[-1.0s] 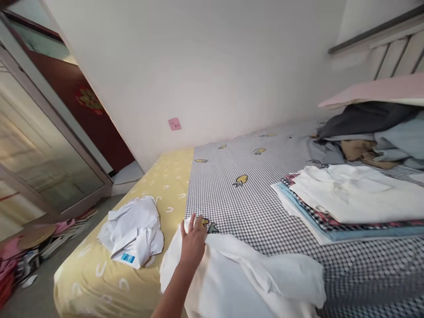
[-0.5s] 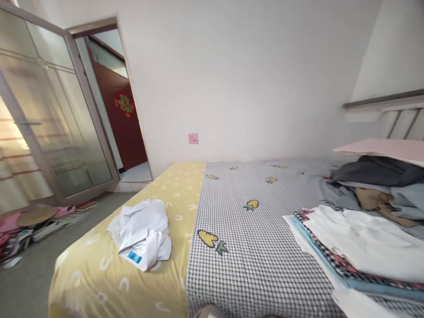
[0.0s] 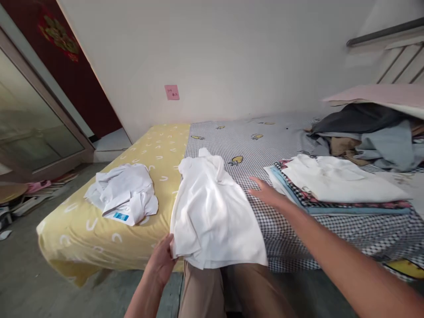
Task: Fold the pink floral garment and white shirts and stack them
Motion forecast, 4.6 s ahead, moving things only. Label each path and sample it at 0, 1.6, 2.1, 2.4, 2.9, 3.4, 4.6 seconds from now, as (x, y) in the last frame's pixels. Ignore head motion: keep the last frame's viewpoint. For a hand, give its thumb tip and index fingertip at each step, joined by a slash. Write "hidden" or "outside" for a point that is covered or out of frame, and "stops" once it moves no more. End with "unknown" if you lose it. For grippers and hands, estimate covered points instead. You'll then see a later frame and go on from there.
white short-sleeved shirt: (215, 215) (208, 99) (210, 185) (210, 183) (218, 192) (218, 188) (218, 189)
left hand: (175, 233)/(174, 232) (70, 36)/(100, 47) (173, 197)/(171, 198) (171, 199)/(169, 200) (159, 238)/(158, 236) (204, 231)/(211, 215) (214, 237)/(217, 220)
right hand: (245, 187)/(247, 176) (314, 58)/(297, 69) unknown

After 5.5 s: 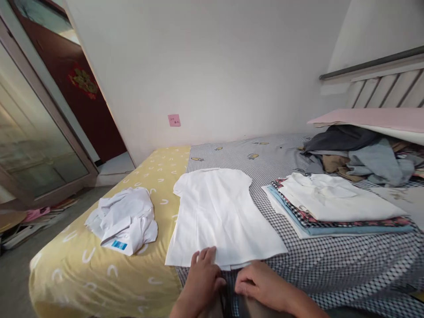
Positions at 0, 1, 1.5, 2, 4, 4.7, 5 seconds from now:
white short-sleeved shirt: (219, 218) (215, 215) (217, 207) (216, 207) (210, 206) (217, 200) (214, 208)
left hand: (220, 269)/(222, 275) (193, 228)/(191, 217) (206, 211)/(207, 201) (189, 204)/(187, 197) (174, 191)/(170, 195) (209, 199)/(209, 187) (177, 233)/(170, 223)
right hand: (236, 279)/(236, 289) (232, 224)/(228, 215) (232, 227)/(227, 216) unknown

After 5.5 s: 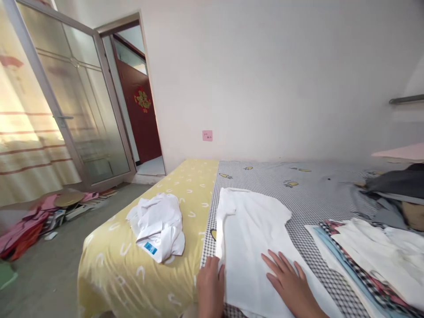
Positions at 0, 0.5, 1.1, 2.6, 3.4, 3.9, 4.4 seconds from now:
white short-sleeved shirt: (255, 247) (257, 251) (255, 242) (257, 237) (243, 229) (251, 239) (253, 244)
left hand: (216, 265)/(221, 267) (241, 313)/(243, 287) (241, 249)/(241, 233) (236, 246)/(236, 232) stops
right hand: (267, 273)/(260, 257) (270, 274)/(263, 257) (268, 275)/(260, 257) (317, 268)/(305, 272) (257, 200)/(253, 197) (272, 221)/(271, 214) (288, 271)/(289, 270)

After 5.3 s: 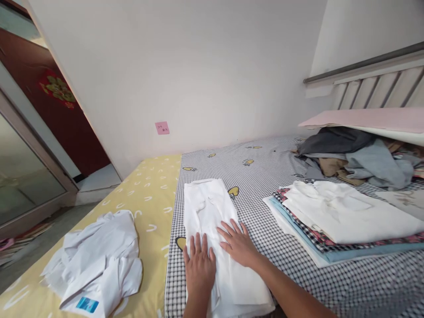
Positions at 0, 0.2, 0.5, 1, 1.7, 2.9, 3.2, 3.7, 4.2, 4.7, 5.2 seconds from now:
white short-sleeved shirt: (217, 240) (215, 242) (215, 242) (219, 241) (220, 243) (229, 309) (224, 264) (223, 261) (219, 266) stops
left hand: (207, 250)/(205, 235) (208, 249)/(205, 234) (209, 291)/(215, 267) (172, 315)/(186, 294) outside/(203, 277) outside (193, 227)/(197, 230) (193, 223)/(192, 226) (190, 221)/(193, 230) (194, 275)/(183, 253) (193, 303)/(183, 283)
right hand: (220, 243)/(216, 229) (223, 247)/(217, 232) (252, 295)/(236, 273) (283, 275)/(261, 259) (257, 291)/(238, 268) (280, 309)/(274, 311) (238, 217)/(237, 216) (233, 213)/(233, 208) (206, 239)/(205, 227) stops

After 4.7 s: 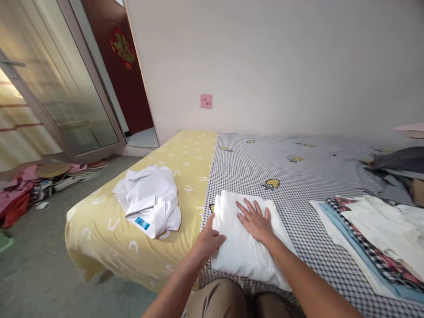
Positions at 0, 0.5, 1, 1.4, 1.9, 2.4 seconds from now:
white short-sleeved shirt: (246, 238) (248, 239) (246, 238) (247, 240) (246, 236) (255, 235)
left hand: (226, 236)/(214, 216) (219, 256)/(209, 238) (217, 233)/(216, 216) (237, 214)/(233, 203) stops
right hand: (239, 213)/(238, 203) (239, 212)/(238, 202) (238, 211)/(236, 201) (239, 210)/(235, 200) (255, 219)/(252, 205) (288, 220)/(286, 203)

